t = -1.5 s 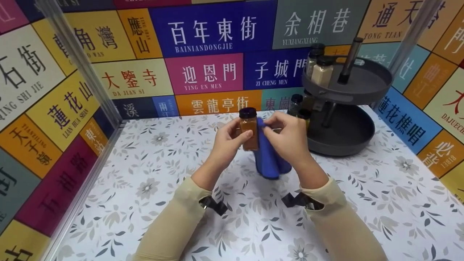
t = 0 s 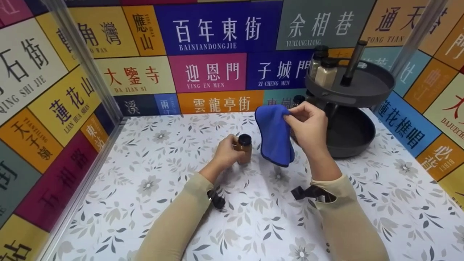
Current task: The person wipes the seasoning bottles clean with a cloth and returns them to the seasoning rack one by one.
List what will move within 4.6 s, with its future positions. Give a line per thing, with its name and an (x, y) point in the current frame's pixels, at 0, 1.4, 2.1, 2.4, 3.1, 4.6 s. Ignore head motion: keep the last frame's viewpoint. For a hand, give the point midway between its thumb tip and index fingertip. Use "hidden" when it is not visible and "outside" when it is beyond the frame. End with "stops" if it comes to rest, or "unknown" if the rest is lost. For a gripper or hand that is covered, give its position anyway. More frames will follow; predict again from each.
brown seasoning bottle with black cap: (245, 149) (243, 129) (251, 134) (247, 130) (252, 133) (246, 127)
blue cloth: (275, 135) (254, 153) (268, 148) (259, 148) (265, 128) (256, 165)
left hand: (246, 146) (249, 124) (257, 128) (255, 124) (259, 127) (253, 120)
right hand: (289, 111) (260, 129) (270, 120) (266, 123) (273, 117) (263, 134)

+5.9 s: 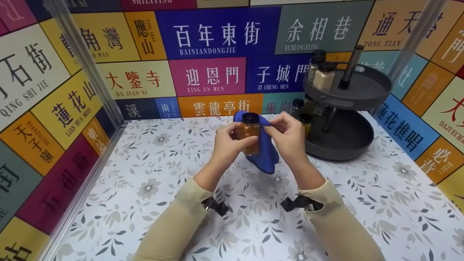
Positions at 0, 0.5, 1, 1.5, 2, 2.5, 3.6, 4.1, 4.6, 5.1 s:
brown seasoning bottle with black cap: (251, 135) (246, 129) (252, 135) (245, 129) (252, 134) (251, 134) (253, 147) (248, 157) (252, 159) (253, 139)
blue cloth: (266, 145) (255, 170) (266, 139) (257, 165) (264, 132) (266, 149) (269, 131) (277, 129) (273, 133) (270, 141)
left hand: (257, 129) (252, 123) (258, 129) (252, 123) (257, 128) (257, 128) (258, 143) (254, 155) (257, 158) (259, 137)
right hand: (270, 122) (261, 138) (272, 120) (263, 136) (270, 121) (271, 124) (286, 112) (296, 108) (291, 111) (279, 117)

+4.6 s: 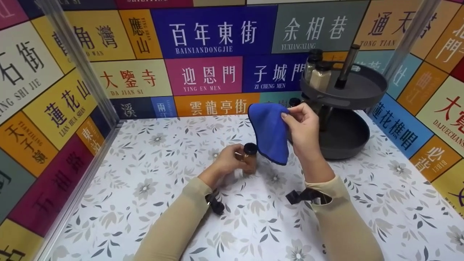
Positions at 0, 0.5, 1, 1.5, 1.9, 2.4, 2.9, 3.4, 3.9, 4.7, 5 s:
brown seasoning bottle with black cap: (249, 159) (250, 139) (242, 130) (249, 135) (248, 134) (248, 132) (247, 131) (247, 132) (246, 133) (249, 133) (244, 129)
blue cloth: (270, 132) (268, 141) (257, 160) (264, 149) (262, 152) (260, 156) (258, 154) (260, 156) (260, 149) (263, 131) (257, 159)
left hand: (254, 158) (256, 137) (247, 125) (255, 129) (254, 129) (253, 127) (252, 125) (253, 126) (252, 127) (255, 128) (250, 124)
right hand: (288, 110) (276, 116) (259, 133) (267, 122) (265, 125) (264, 128) (264, 127) (264, 128) (265, 125) (270, 119) (263, 131)

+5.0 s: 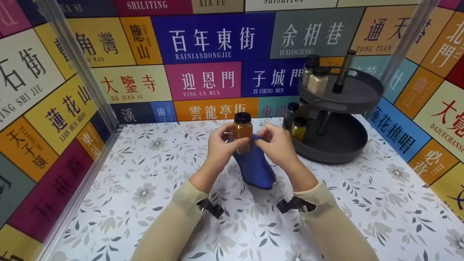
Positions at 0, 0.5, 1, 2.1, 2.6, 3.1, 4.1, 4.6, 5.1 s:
blue cloth: (255, 163) (262, 142) (254, 163) (251, 163) (260, 136) (253, 163) (256, 166) (258, 160) (263, 150)
right hand: (261, 136) (268, 124) (260, 136) (259, 136) (269, 123) (259, 134) (261, 136) (262, 132) (267, 126)

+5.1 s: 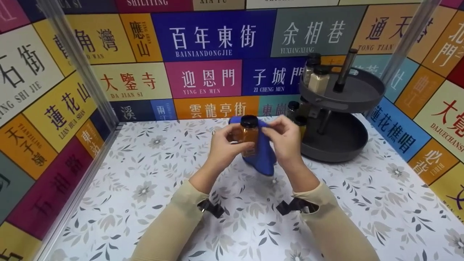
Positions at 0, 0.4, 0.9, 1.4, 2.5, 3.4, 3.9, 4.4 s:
brown seasoning bottle with black cap: (249, 136) (243, 133) (249, 138) (242, 142) (236, 153) (243, 132) (246, 134) (243, 132)
blue cloth: (263, 149) (256, 161) (263, 140) (263, 150) (270, 152) (255, 136) (259, 148) (255, 155)
left hand: (255, 131) (249, 127) (254, 132) (246, 139) (237, 152) (248, 126) (251, 128) (248, 126)
right hand: (267, 125) (262, 133) (266, 124) (271, 126) (281, 125) (259, 127) (263, 123) (260, 129)

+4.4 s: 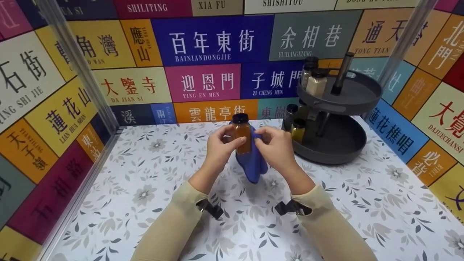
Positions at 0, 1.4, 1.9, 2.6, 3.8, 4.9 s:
blue cloth: (254, 157) (259, 142) (249, 164) (257, 146) (254, 165) (258, 161)

